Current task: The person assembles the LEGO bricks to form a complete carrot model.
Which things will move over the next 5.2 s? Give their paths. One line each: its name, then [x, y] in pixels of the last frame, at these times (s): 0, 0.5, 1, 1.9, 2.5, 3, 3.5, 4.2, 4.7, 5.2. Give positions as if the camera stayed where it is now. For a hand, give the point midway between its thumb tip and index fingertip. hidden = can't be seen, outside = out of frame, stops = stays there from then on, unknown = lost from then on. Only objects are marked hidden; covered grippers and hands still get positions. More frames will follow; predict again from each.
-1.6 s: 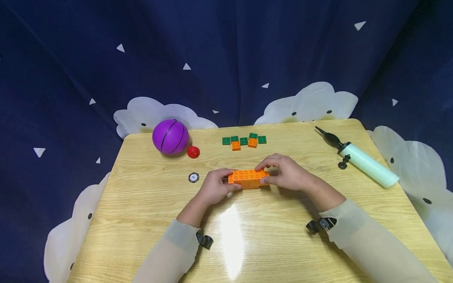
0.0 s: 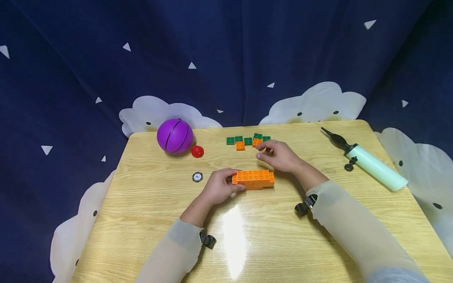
small orange square brick: [257, 142] [257, 142] [257, 143] [257, 151] [256, 152] [255, 155] [250, 162] [247, 174] stops
right hand: [258, 152] [258, 147] [258, 145] [260, 152] [258, 150] [256, 154] [251, 162] [248, 173] stops

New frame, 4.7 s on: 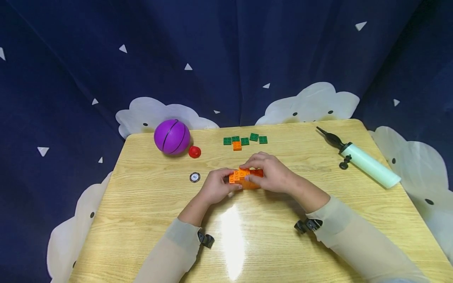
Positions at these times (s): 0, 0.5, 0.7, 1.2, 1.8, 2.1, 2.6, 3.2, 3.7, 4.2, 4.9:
small orange square brick: [236, 145] [236, 145] [236, 145] [236, 145] [236, 145] [236, 145] [236, 145] [237, 145] [243, 151] [248, 152] [252, 152]
right hand: [245, 173] [245, 174] [245, 174] [246, 173] [245, 158] [243, 155] [240, 149] [239, 150] [246, 153] [251, 153] [254, 151]

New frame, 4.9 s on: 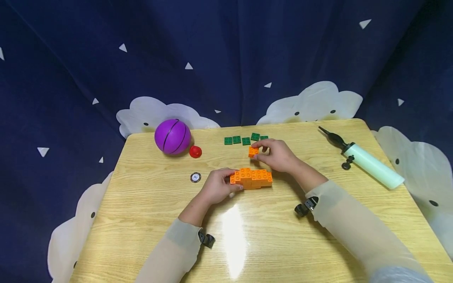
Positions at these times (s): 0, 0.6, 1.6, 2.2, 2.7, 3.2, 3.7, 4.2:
small orange square brick: [253, 152] [258, 157] [256, 172] stops
right hand: [255, 151] [259, 156] [257, 173] [258, 174] [258, 174] [258, 174] [260, 170] [260, 162]

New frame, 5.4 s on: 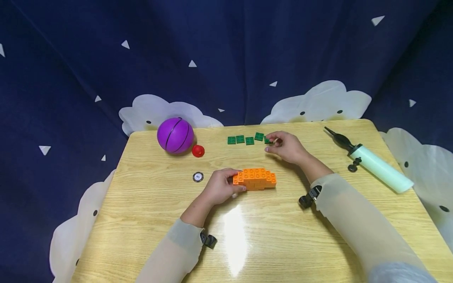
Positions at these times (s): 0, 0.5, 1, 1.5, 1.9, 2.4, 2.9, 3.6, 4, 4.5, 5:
green square LEGO plate: [268, 140] [268, 140] [269, 140] [270, 144] [270, 145] [267, 147] [266, 151] [266, 160] [266, 167] [266, 171] [266, 172]
right hand: [268, 143] [268, 140] [269, 141] [271, 143] [271, 144] [269, 147] [268, 152] [269, 162] [268, 168] [267, 174] [267, 175]

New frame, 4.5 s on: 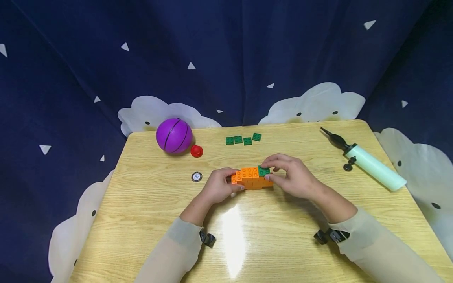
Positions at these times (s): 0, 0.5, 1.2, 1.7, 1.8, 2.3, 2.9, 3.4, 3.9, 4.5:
right hand: [265, 173] [264, 173] [265, 164] [264, 155] [264, 154] [263, 148] [261, 142] [261, 140] [260, 139] [261, 144]

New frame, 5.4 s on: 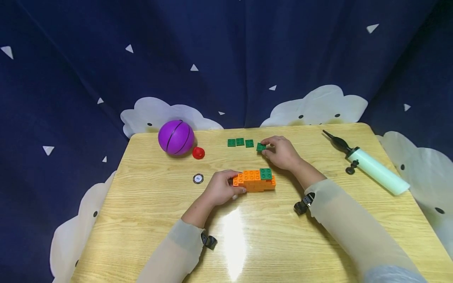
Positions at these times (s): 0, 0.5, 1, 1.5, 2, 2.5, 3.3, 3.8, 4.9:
green square LEGO plate: [261, 147] [261, 149] [261, 150] [258, 154] [255, 163] [254, 170] stops
right hand: [264, 147] [264, 149] [262, 151] [261, 154] [258, 163] [257, 172] [257, 176] [257, 176] [256, 158]

